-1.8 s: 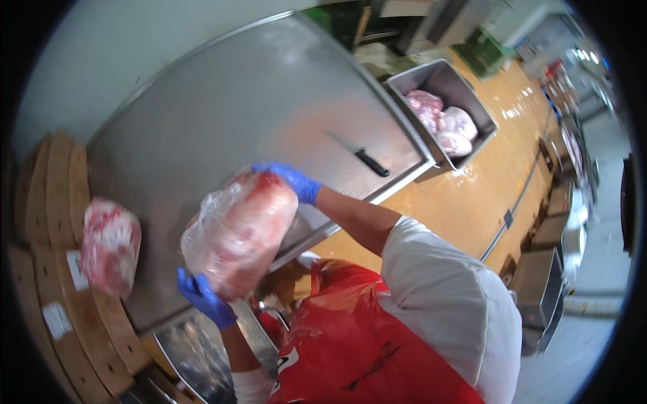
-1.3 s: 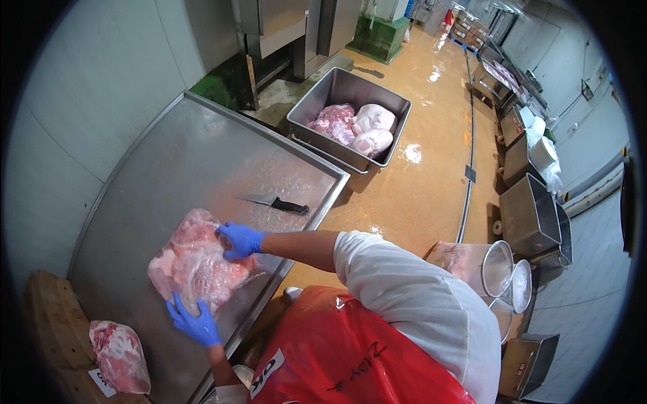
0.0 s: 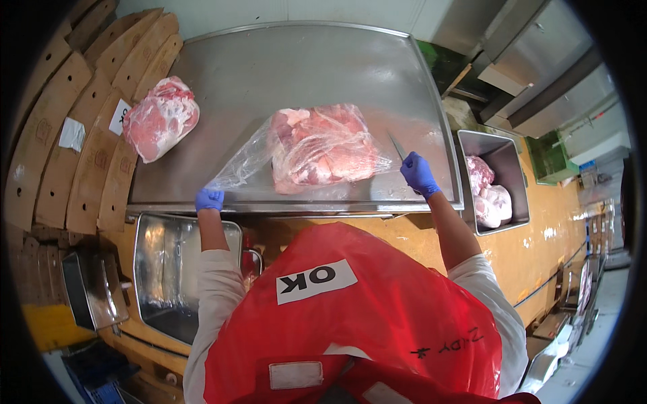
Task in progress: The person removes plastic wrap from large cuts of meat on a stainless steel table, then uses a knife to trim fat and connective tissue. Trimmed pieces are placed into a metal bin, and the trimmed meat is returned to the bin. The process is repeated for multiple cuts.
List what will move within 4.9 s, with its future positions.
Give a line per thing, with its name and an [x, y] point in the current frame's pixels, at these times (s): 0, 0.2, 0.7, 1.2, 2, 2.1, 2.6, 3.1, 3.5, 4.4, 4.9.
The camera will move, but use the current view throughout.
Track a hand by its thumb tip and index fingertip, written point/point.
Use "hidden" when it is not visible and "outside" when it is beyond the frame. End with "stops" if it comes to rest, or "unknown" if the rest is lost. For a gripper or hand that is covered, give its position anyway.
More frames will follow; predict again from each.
large pork cut with pale skin: [323, 147] [323, 147] [323, 147] [323, 147] [323, 147] [323, 147] [319, 170] [310, 136] [304, 134] stops
clear plastic wrap: [301, 151] [300, 158] [312, 155] [325, 155] [316, 162] [319, 161] [320, 172] [307, 150] [304, 178] [284, 194] [292, 182]
blue and white label: hidden hidden hidden hidden hidden hidden hidden [313, 117] [311, 113] [306, 116] [298, 114]
left hand: [204, 186]/[208, 182] [206, 201]/[210, 196] [262, 169]/[262, 166] [266, 195]/[269, 205] [268, 210]/[273, 209] [279, 205]/[285, 206] [268, 197]/[270, 202] [206, 156]/[213, 152] [227, 195]/[231, 198] [237, 259]/[245, 249] [249, 228]/[256, 215]
right hand: [403, 165]/[406, 166] [407, 160]/[410, 160] [363, 139]/[366, 136] [431, 147]/[425, 147] [380, 186]/[381, 187] [377, 184]/[375, 186] [373, 178]/[370, 186] [404, 138]/[402, 144] [375, 193]/[374, 193] [311, 125]/[318, 107] [311, 124]/[309, 114]

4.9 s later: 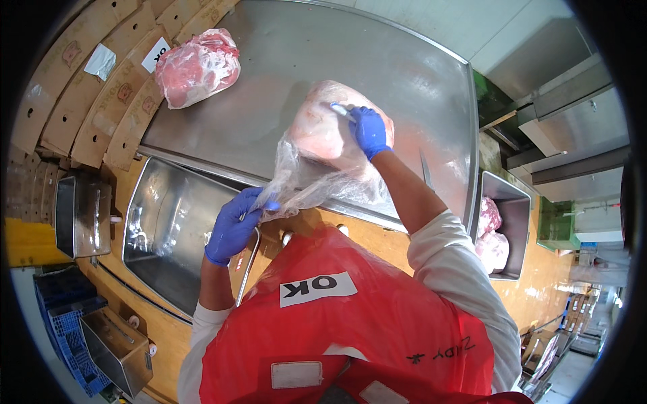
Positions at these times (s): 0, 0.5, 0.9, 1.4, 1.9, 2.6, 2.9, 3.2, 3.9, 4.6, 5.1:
large pork cut with pale skin: [340, 126] [340, 126] [340, 126] [340, 126] [338, 136] [383, 72] [379, 64] [372, 78] [348, 148] stops
clear plastic wrap: [318, 180] [328, 174] [330, 181] [329, 187] [327, 191] [337, 135] [357, 132] [326, 148] [309, 160] [313, 164] [326, 164]
blue and white label: [343, 110] [312, 137] [292, 155] [291, 162] [288, 162] [289, 149] [318, 186] [310, 182] [292, 173] [319, 174] hidden
left hand: [261, 212]/[273, 201] [316, 189]/[316, 173] [297, 159]/[278, 141] [299, 170]/[296, 173] [290, 166]/[292, 171] [294, 156]/[296, 159] [323, 199]/[322, 199] [277, 227]/[274, 229] [301, 186]/[299, 184] [319, 201]/[300, 160] [323, 154]/[312, 146]
right hand: [350, 123]/[351, 112] [307, 180]/[299, 183] [365, 162]/[381, 151] [365, 194]/[380, 184] [358, 183]/[357, 180] [416, 130]/[410, 131] [380, 166]/[379, 160] [374, 160]/[381, 142] [322, 205]/[316, 171] [321, 179]/[318, 166] [351, 153]/[357, 147]

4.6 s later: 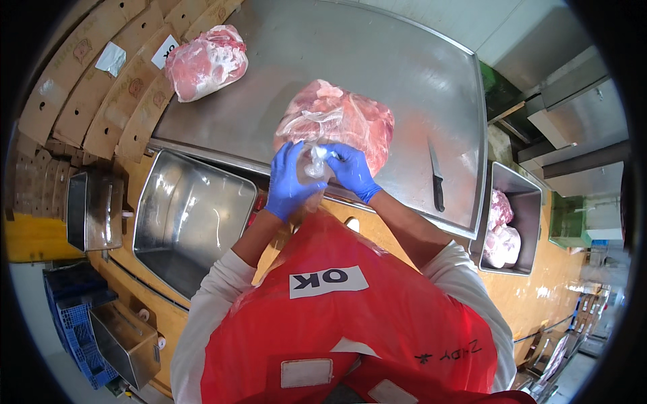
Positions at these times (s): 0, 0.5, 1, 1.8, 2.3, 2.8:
large pork cut with pale skin: [336, 126] [336, 126] [336, 126] [336, 126] [349, 126] [354, 97]
clear plastic wrap: [315, 146] [330, 147] [333, 141] [341, 168] [340, 169] [342, 128]
left hand: [322, 183]/[302, 142] [326, 137]/[314, 130] [230, 127]/[225, 129] [294, 176]/[288, 171] [311, 191]/[307, 187] [294, 107]/[300, 104]
right hand: [325, 162]/[321, 149] [354, 136]/[360, 131] [450, 156]/[452, 157] [427, 163]/[421, 165] [388, 168]/[382, 163] [414, 101]/[405, 100]

